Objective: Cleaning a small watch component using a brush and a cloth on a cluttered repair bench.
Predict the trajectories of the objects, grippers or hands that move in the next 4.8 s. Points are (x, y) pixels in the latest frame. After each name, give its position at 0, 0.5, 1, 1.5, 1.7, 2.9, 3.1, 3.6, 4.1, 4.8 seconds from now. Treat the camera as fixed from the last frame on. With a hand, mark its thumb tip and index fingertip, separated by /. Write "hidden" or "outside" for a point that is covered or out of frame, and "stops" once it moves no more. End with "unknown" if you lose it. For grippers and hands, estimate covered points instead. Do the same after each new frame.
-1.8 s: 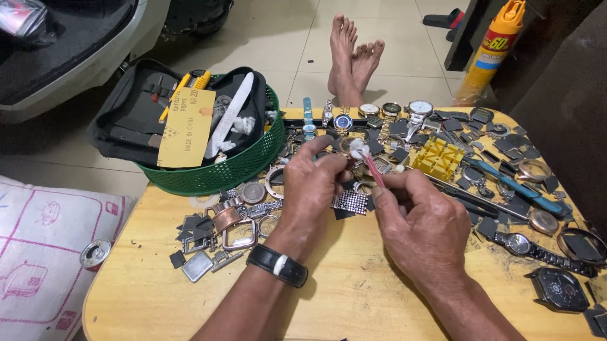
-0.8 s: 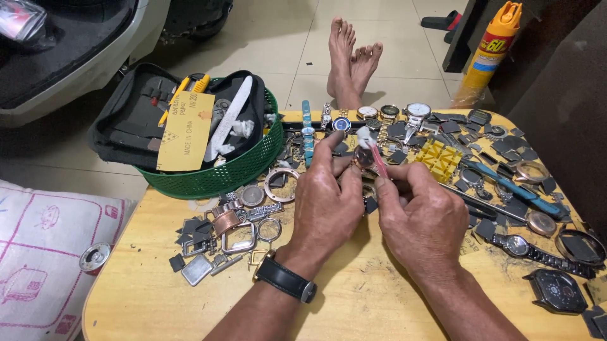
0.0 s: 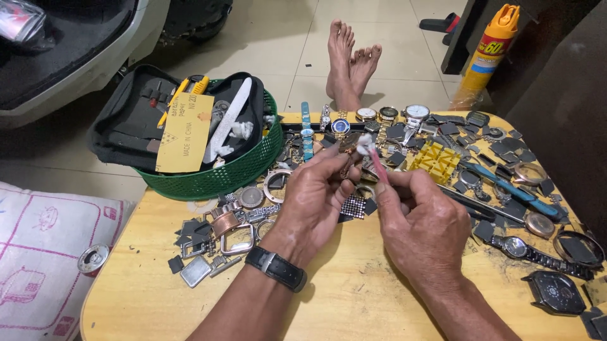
pink tweezers: (379, 168) (383, 165) (373, 168) (379, 166) (370, 175) (379, 170) (379, 168) (380, 165) (370, 176) (382, 167)
white cotton wad: (365, 144) (371, 138) (356, 142) (364, 140) (355, 151) (364, 146) (365, 144) (366, 137) (353, 152) (368, 143)
rose-gold watch: (351, 146) (352, 144) (343, 146) (364, 160) (358, 164) (353, 153) (349, 148) (361, 156) (350, 147) (349, 146)
left hand: (341, 158)/(345, 142) (341, 160)/(347, 139) (342, 156)/(349, 140) (350, 178)/(342, 136) (353, 176)/(338, 121) (348, 168)/(313, 123) (341, 166)/(324, 131) (352, 175)/(361, 151) (346, 166)/(340, 146) (344, 160)/(349, 143)
right hand: (384, 187)/(389, 183) (385, 185)/(390, 182) (376, 188)/(381, 180) (383, 183)/(387, 178) (378, 189)/(378, 187) (385, 188)/(388, 182) (384, 186)/(388, 182) (383, 182)/(387, 178) (376, 196)/(378, 189) (383, 187)/(389, 182)

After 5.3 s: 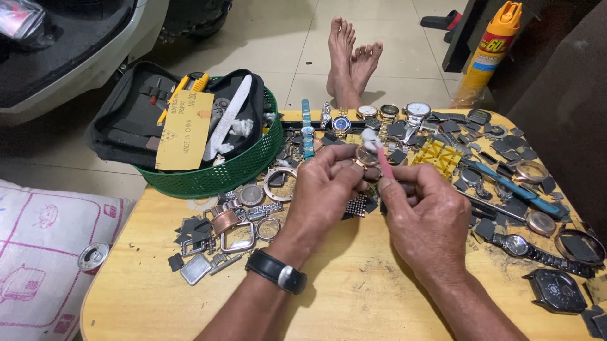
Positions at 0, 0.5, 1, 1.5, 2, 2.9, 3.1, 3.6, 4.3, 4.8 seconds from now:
pink tweezers: (385, 165) (384, 166) (379, 171) (387, 164) (381, 170) (371, 172) (378, 170) (388, 166) (373, 170) (363, 175)
white cotton wad: (370, 137) (370, 141) (363, 147) (375, 139) (368, 143) (356, 149) (364, 148) (372, 143) (358, 145) (353, 153)
rose-gold watch: (365, 155) (354, 146) (350, 144) (355, 144) (363, 144) (353, 158) (363, 163) (369, 161) (364, 152) (363, 150)
left hand: (356, 173)/(359, 151) (350, 164)/(346, 139) (344, 155)/(338, 140) (349, 157)/(353, 139) (356, 160)/(358, 139) (348, 170)/(339, 129) (351, 170)/(344, 127) (349, 173)/(348, 131) (349, 166)/(336, 136) (345, 148)/(349, 146)
right hand: (385, 184)/(390, 181) (385, 185)/(391, 181) (383, 190)/(388, 184) (388, 184)/(394, 179) (382, 190)/(387, 183) (377, 189)/(380, 184) (385, 184)/(388, 180) (392, 183)/(395, 180) (379, 186)/(380, 180) (369, 194)/(371, 187)

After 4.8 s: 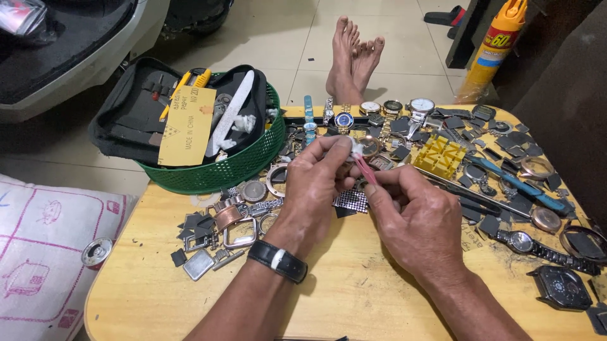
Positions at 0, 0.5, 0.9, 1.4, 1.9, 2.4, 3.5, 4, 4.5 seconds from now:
pink tweezers: (367, 172) (375, 175) (373, 171) (379, 168) (374, 170) (386, 167) (383, 168) (380, 170) (390, 163)
white cotton wad: (357, 150) (356, 148) (356, 155) (362, 147) (357, 146) (373, 145) (370, 144) (367, 146) (379, 137)
left hand: (349, 145)/(353, 143) (348, 142)/(354, 145) (350, 149)/(359, 155) (359, 158)/(354, 141) (354, 159)/(355, 146) (356, 166)/(345, 135) (351, 164)/(333, 139) (352, 168)/(338, 138) (355, 168)/(342, 137)
right hand: (373, 192)/(375, 184) (380, 191)/(385, 179) (383, 190)/(384, 183) (386, 187)/(388, 182) (377, 194)/(381, 184) (391, 184)/(395, 181) (386, 187)/(391, 181) (385, 189)/(388, 184) (390, 179)/(396, 179)

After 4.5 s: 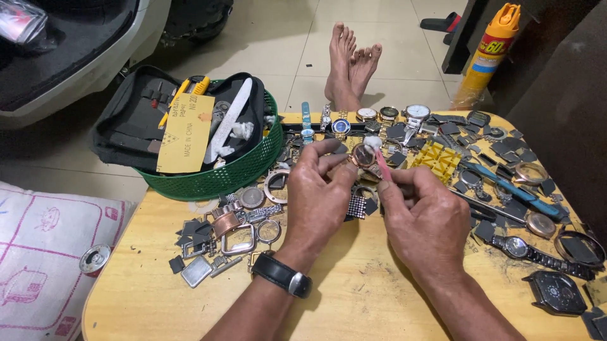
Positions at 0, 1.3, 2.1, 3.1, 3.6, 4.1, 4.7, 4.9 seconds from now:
pink tweezers: (384, 168) (391, 169) (403, 171) (518, 158) (508, 158) (437, 174) (405, 179) (398, 180)
white cotton wad: (373, 142) (380, 145) (391, 147) (509, 131) (501, 129) (422, 149) (391, 155) (386, 155)
rose-gold watch: (362, 154) (367, 117) (361, 121) stops
dark metal bracelet watch: (515, 247) (515, 247) (515, 247) hidden hidden (405, 158) (385, 158) (383, 162)
turquoise strap watch: (306, 133) (306, 133) (312, 110) (302, 134) stops
left hand: (350, 173)/(337, 142) (358, 127)/(356, 127) (313, 139)/(314, 127) (494, 232)/(495, 217) (481, 221)/(475, 206) (401, 154)/(400, 149) (378, 155)/(384, 153) (378, 158)/(375, 144)
right hand: (385, 183)/(390, 184) (392, 188)/(397, 185) (406, 194)/(410, 186) (521, 182)/(535, 178) (509, 181)/(522, 179) (444, 196)/(449, 189) (412, 198)/(415, 190) (406, 201)/(408, 191)

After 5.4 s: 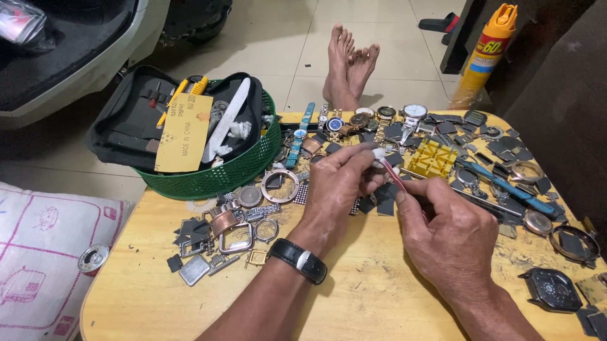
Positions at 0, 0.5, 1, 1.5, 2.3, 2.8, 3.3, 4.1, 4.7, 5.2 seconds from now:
pink tweezers: (395, 177) (394, 172) (389, 172) (392, 171) (390, 173) (378, 175) (385, 170) (381, 177) stops
white cotton wad: (378, 155) (378, 151) (372, 151) (376, 149) (372, 152) (362, 151) (369, 148) (364, 155) hidden hidden
dark metal bracelet watch: (374, 163) (370, 160) (370, 160) (369, 156) (368, 160) (359, 157) (360, 145) (357, 147) (363, 161) (361, 163)
left hand: (371, 156)/(377, 145) (368, 169)/(365, 152) (369, 169)/(366, 153) (362, 164)/(364, 152) (365, 170)/(370, 151) (352, 155)/(359, 146) (351, 153)/(356, 134) (351, 153)/(352, 140) (362, 152)/(359, 147) (360, 153)/(358, 146)
right hand: (405, 197)/(405, 190) (403, 192)/(404, 187) (396, 193)/(397, 185) (398, 191)/(401, 185) (398, 191)/(400, 185) (387, 196)/(388, 188) (393, 193)/(395, 185) (389, 195)/(389, 191) (386, 195)/(383, 189) (388, 197)/(390, 185)

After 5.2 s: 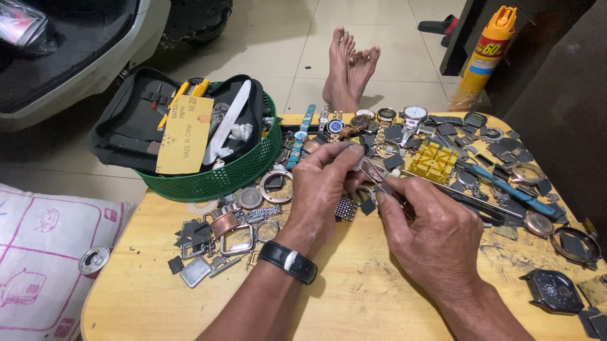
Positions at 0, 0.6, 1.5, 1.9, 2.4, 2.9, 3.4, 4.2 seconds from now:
pink tweezers: (377, 177) (389, 172) (402, 165) (390, 168) (436, 152) (394, 170) (384, 173) (388, 172)
left hand: (359, 153)/(357, 146) (360, 158)/(365, 149) (355, 158)/(364, 155) (356, 158)/(366, 156) (354, 158)/(362, 153) (355, 157)/(362, 153) (355, 160)/(362, 153) (361, 165)/(363, 151)
right hand: (388, 197)/(389, 184) (397, 190)/(398, 183) (407, 185)/(409, 182) (397, 186)/(398, 185) (432, 172)/(442, 165) (396, 186)/(402, 180) (393, 191)/(391, 183) (396, 189)/(397, 181)

